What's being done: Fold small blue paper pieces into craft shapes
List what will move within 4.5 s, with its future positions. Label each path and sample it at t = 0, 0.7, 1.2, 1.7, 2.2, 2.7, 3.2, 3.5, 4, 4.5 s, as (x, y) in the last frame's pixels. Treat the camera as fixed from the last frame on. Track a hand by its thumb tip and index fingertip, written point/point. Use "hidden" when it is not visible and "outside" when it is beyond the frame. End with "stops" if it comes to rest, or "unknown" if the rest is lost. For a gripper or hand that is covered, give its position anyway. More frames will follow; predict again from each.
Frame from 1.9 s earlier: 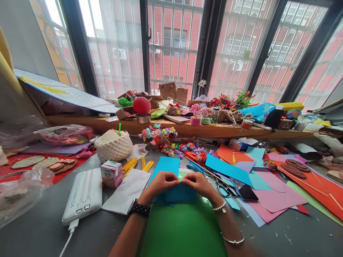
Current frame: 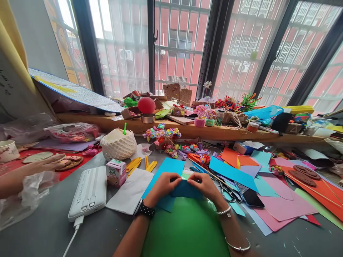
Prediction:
small blue paper piece: (185, 188) (184, 186) (184, 187) (200, 169) (190, 183) (187, 179) (184, 179) (187, 179) (184, 176) (183, 170)
left hand: (182, 179)/(183, 184) (182, 177)/(182, 180) (182, 178)/(183, 181) (184, 187)/(181, 175) (186, 178)/(179, 181) (180, 173)/(175, 178) (179, 170)/(176, 173) (186, 175)/(185, 180) (182, 172)/(179, 177) (186, 175)/(185, 178)
right hand: (188, 181)/(187, 184) (194, 178)/(193, 181) (189, 180)/(188, 182) (206, 166)/(204, 167) (190, 177)/(189, 179) (201, 170)/(198, 171) (191, 177)/(192, 181) (191, 173)/(190, 177) (192, 176)/(194, 180) (189, 176)/(191, 181)

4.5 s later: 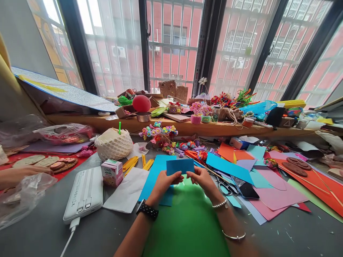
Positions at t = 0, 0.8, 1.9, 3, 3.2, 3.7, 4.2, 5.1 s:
small blue paper piece: (180, 167) (180, 165) (180, 173) (182, 174) (182, 168) (187, 174) stops
left hand: (183, 172)/(183, 175) (178, 167)/(176, 174) (183, 169)/(181, 165) (185, 171)/(183, 164) (180, 168)/(180, 165) (185, 172)/(184, 171) (184, 171)/(186, 167) (186, 171)/(189, 170)
right hand: (186, 172)/(188, 177) (188, 173)/(192, 178) (184, 175)/(184, 177) (186, 176)/(186, 178) (190, 170)/(190, 174) (189, 169)/(186, 167) stops

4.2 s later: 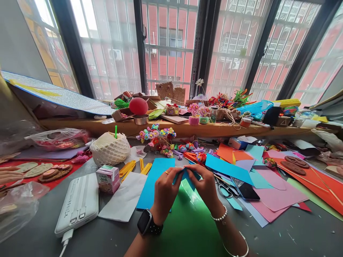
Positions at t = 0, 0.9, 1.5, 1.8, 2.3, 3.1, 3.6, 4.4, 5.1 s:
small blue paper piece: (185, 178) (187, 179) (186, 183) (185, 188) (185, 191) (186, 189) (185, 191) (186, 193) (185, 190)
left hand: (183, 175)/(185, 171) (185, 175)/(187, 174) (183, 172)/(183, 171) (183, 170)/(178, 163) (183, 171)/(176, 168) stops
right hand: (189, 171)/(183, 167) (190, 172)/(184, 168) (190, 172)/(186, 170) (188, 172)/(187, 173) (188, 173)/(186, 175) (188, 174)/(186, 175) (188, 173)/(186, 174) (189, 174)/(187, 174) (188, 175)/(188, 177)

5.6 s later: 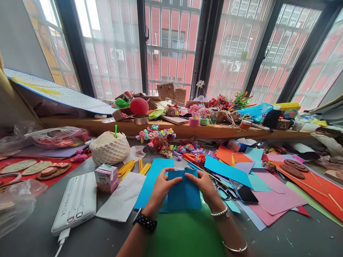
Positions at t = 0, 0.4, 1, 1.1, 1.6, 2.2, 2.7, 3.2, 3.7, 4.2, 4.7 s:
small blue paper piece: (184, 189) (183, 189) (182, 186) (183, 186) (182, 182) (183, 182) (182, 180) (182, 180) (183, 179) (182, 178) (181, 177)

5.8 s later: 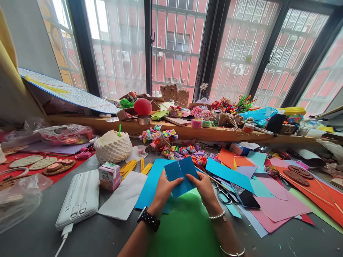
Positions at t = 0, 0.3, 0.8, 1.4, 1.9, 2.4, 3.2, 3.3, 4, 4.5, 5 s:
small blue paper piece: (182, 177) (183, 177) (182, 176) (181, 176) (181, 175) (186, 170) (185, 195) (186, 198) (185, 201) stops
left hand: (184, 177)/(174, 168) (185, 178)/(176, 168) (184, 178)/(175, 168) (183, 176)/(173, 168) (182, 178)/(170, 168) (181, 178)/(186, 177) (182, 178)/(182, 179) (183, 179)/(183, 180) stops
right hand: (188, 175)/(186, 173) (188, 175)/(186, 176) (187, 175)/(185, 174) (186, 175)/(184, 175) (187, 176)/(184, 176) (192, 171)/(192, 164) (188, 178)/(189, 178) (188, 178)/(187, 176) (186, 178)/(185, 181) stops

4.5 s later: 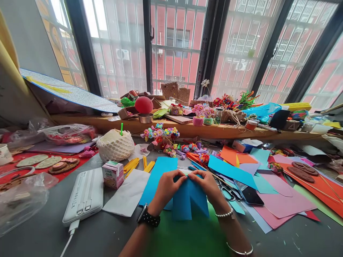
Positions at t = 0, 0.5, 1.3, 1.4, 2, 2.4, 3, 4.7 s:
small blue paper piece: (189, 197) (190, 198) (189, 191) (190, 191) (187, 191) (187, 190) (187, 188) (195, 181)
left hand: (186, 176)/(187, 179) (187, 176)/(188, 180) (187, 177)/(182, 168) (187, 176)/(180, 167) (187, 175)/(176, 165) (186, 175)/(176, 166) (187, 175)/(177, 166) (176, 171)/(167, 161)
right hand: (189, 175)/(189, 178) (190, 175)/(189, 178) (191, 174)/(190, 171) (191, 175)/(190, 174) (190, 174)/(189, 175) (190, 173)/(188, 174) (190, 173)/(189, 173) (194, 170)/(191, 169)

